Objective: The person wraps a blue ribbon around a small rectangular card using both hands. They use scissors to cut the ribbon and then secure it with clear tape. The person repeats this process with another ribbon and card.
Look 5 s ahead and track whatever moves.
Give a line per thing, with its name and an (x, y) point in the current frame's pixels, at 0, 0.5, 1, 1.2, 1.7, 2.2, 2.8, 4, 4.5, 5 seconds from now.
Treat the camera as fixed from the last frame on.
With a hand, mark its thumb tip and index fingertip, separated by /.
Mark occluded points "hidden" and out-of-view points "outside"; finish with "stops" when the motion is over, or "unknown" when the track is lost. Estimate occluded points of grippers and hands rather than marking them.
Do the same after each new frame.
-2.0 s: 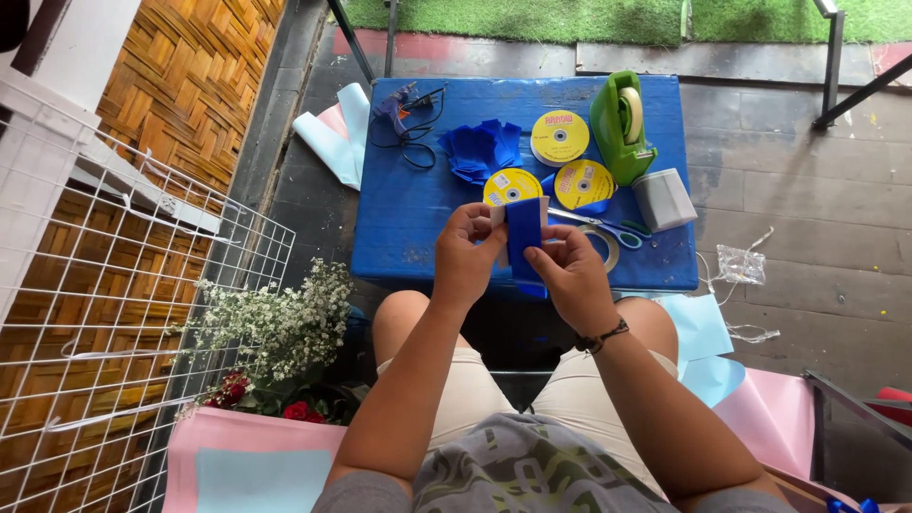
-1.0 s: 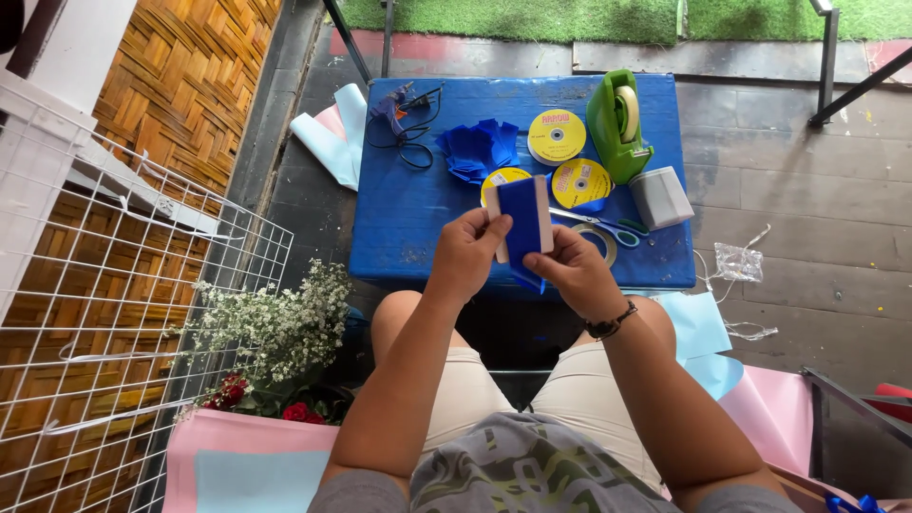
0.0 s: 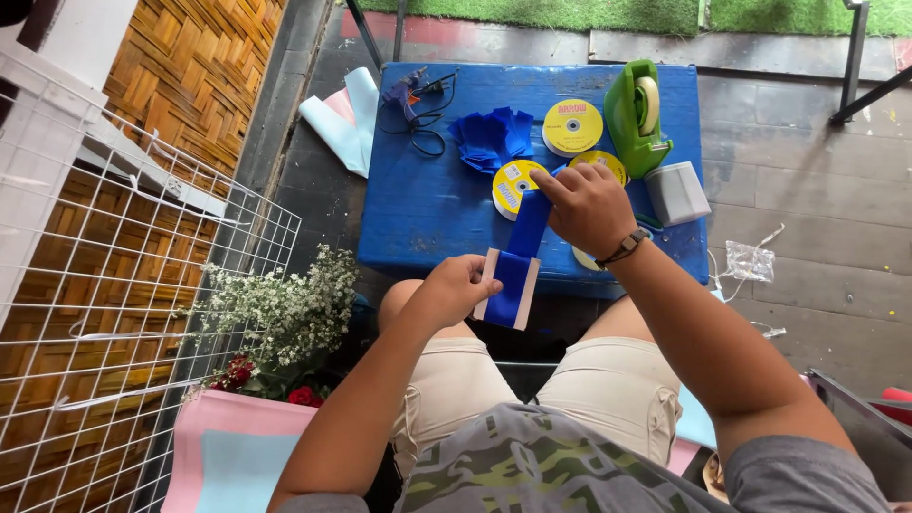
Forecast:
small rectangular card wrapped in blue ribbon: (507, 289) (495, 259) (491, 203) (490, 196) (469, 173) (487, 163) (509, 182) (513, 199) (517, 240) (484, 238)
blue satin ribbon: (524, 239) (515, 238) (492, 203) (491, 199) (506, 170) (537, 153) (516, 196) (519, 208) (518, 235) (490, 229)
left hand: (499, 283)/(495, 271) (487, 256)/(483, 256) (471, 209)/(475, 200) (469, 201)/(469, 193) (451, 183)/(448, 184) (473, 168)/(468, 171) (486, 187)/(491, 198) (505, 194)/(505, 201) (510, 225)/(510, 239) (477, 224)/(480, 237)
right hand: (546, 197)/(529, 174) (546, 218)/(521, 205) (521, 235)/(517, 217) (510, 241)/(506, 201) (560, 148)/(544, 148) (628, 170)/(639, 141) (526, 206)/(527, 190) (532, 238)/(525, 228) (525, 246)/(512, 226) (510, 181)/(492, 167)

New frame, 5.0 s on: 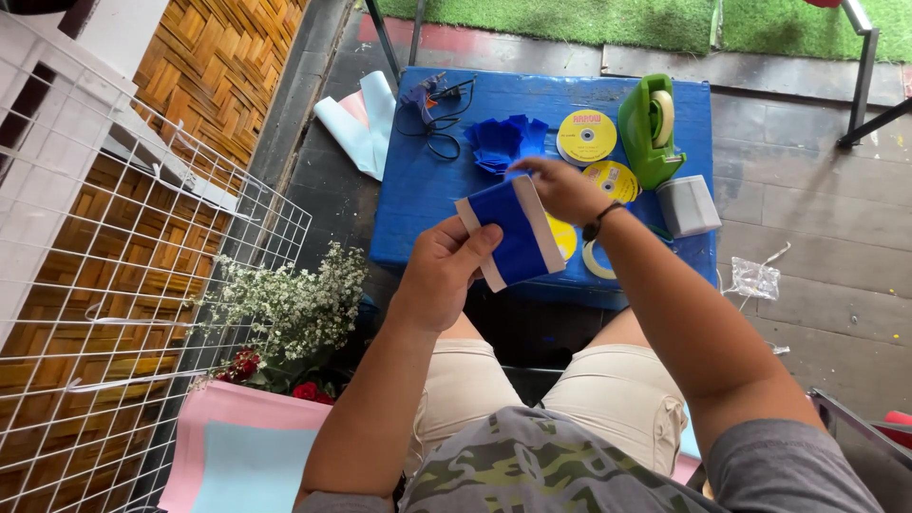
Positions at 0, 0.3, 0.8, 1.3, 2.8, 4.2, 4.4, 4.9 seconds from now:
small rectangular card wrapped in blue ribbon: (510, 232) (511, 195) (519, 183) (528, 184) (518, 192) (511, 180) (482, 166) (488, 169)
blue satin ribbon: (510, 228) (569, 174) (631, 211) (539, 215) (527, 209) (527, 197) (514, 191) (576, 179)
left hand: (505, 218)/(506, 232) (489, 201)/(500, 178) (494, 184)/(504, 155) (516, 169)/(520, 190) (502, 197)/(504, 186) (508, 174)/(509, 199) (473, 173)/(483, 173) (480, 180)/(486, 172)
right hand: (528, 184)/(510, 171) (596, 106)/(589, 100) (744, 151)/(733, 128) (559, 257)/(556, 219) (552, 265)/(545, 240) (537, 241)/(538, 218) (552, 245)/(553, 219) (672, 90)/(652, 99)

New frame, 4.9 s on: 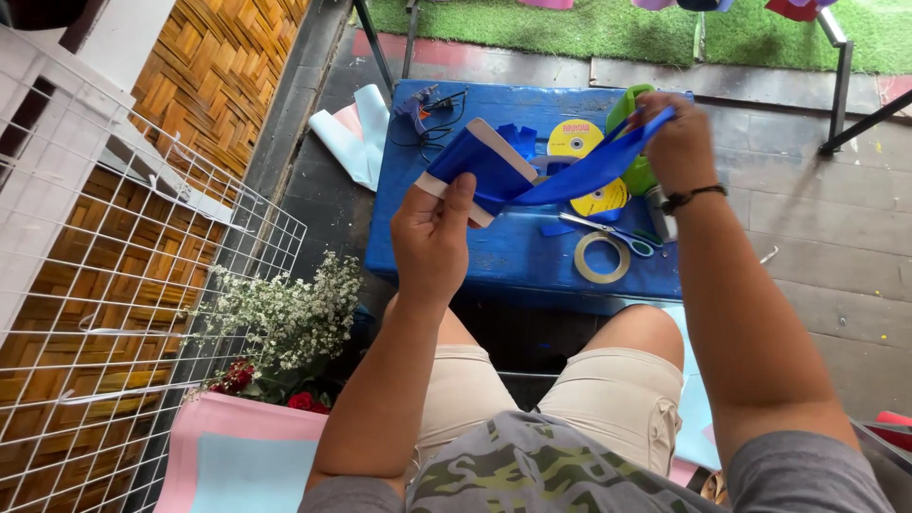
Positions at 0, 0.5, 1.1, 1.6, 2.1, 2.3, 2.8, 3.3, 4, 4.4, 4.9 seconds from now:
small rectangular card wrapped in blue ribbon: (476, 172) (469, 163) (476, 169) (492, 178) (513, 199) (521, 202) (536, 260) (505, 301) (508, 205) (513, 193) (513, 195)
blue satin ribbon: (563, 182) (522, 203) (508, 195) (504, 207) (520, 214) (525, 212) (536, 259) (534, 242) (514, 214) (517, 203) (516, 202)
left hand: (468, 183)/(474, 175) (462, 165)/(470, 177) (466, 171)/(471, 185) (490, 171)/(493, 196) (510, 192)/(508, 218) (515, 195)/(510, 222) (531, 237)/(522, 258) (502, 286)/(483, 306) (497, 211)/(495, 220) (492, 199)/(497, 202) (497, 197)/(500, 205)
right hand: (653, 98)/(635, 107) (596, 253)/(594, 218) (532, 231)/(532, 205) (538, 258)/(540, 240) (537, 240)/(526, 223) (539, 239)/(529, 226) (532, 256)/(522, 241) (550, 182)/(537, 165) (517, 294)/(506, 252) (550, 205)/(548, 183) (525, 219)/(514, 206)

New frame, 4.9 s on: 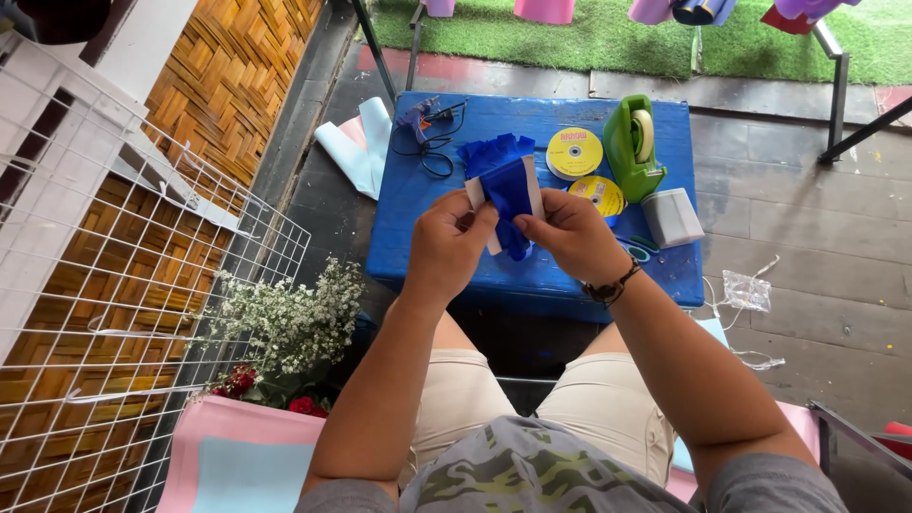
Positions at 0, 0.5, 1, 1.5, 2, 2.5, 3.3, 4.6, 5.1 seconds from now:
small rectangular card wrapped in blue ribbon: (506, 200) (484, 189) (449, 174) (455, 162) (502, 183) (480, 175) (494, 189) (442, 202) (434, 198)
blue satin ribbon: (509, 207) (494, 206) (498, 185) (509, 203) (502, 204) (491, 206) (501, 201) (460, 206) (449, 198)
blue-handled scissors: (634, 249) (634, 249) (634, 249) (634, 249) (634, 249) (634, 249) (634, 249) (634, 249) (584, 158)
left hand: (489, 201)/(493, 209) (471, 179)/(475, 201) (437, 178)/(449, 191) (441, 165)/(449, 163) (494, 180)/(494, 199) (471, 162)/(478, 189) (480, 179)/(484, 200) (465, 203)/(460, 208) (457, 195)/(452, 197)
right hand: (518, 223)/(508, 211) (504, 257)/(500, 250) (573, 169)/(558, 167) (607, 221)/(606, 216) (514, 235)/(505, 235) (520, 250)/(530, 232) (540, 225)/(520, 207) (652, 270)/(649, 255) (628, 266)/(620, 238)

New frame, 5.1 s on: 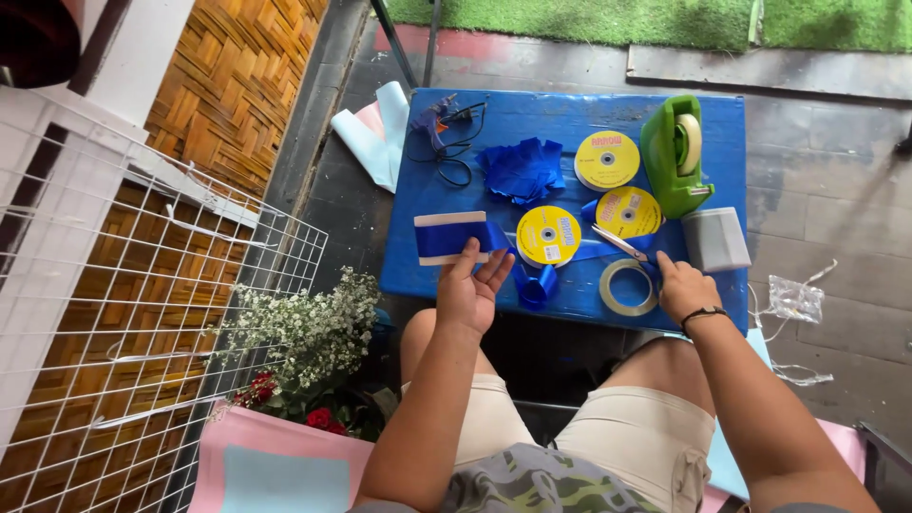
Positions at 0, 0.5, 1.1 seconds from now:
blue-handled scissors: (630, 249) (618, 286) (519, 314)
left hand: (476, 236)/(471, 235) (481, 234)/(476, 230) (492, 241)/(490, 239)
right hand: (667, 286)/(659, 253) (613, 333)/(621, 298) (525, 354)/(515, 313)

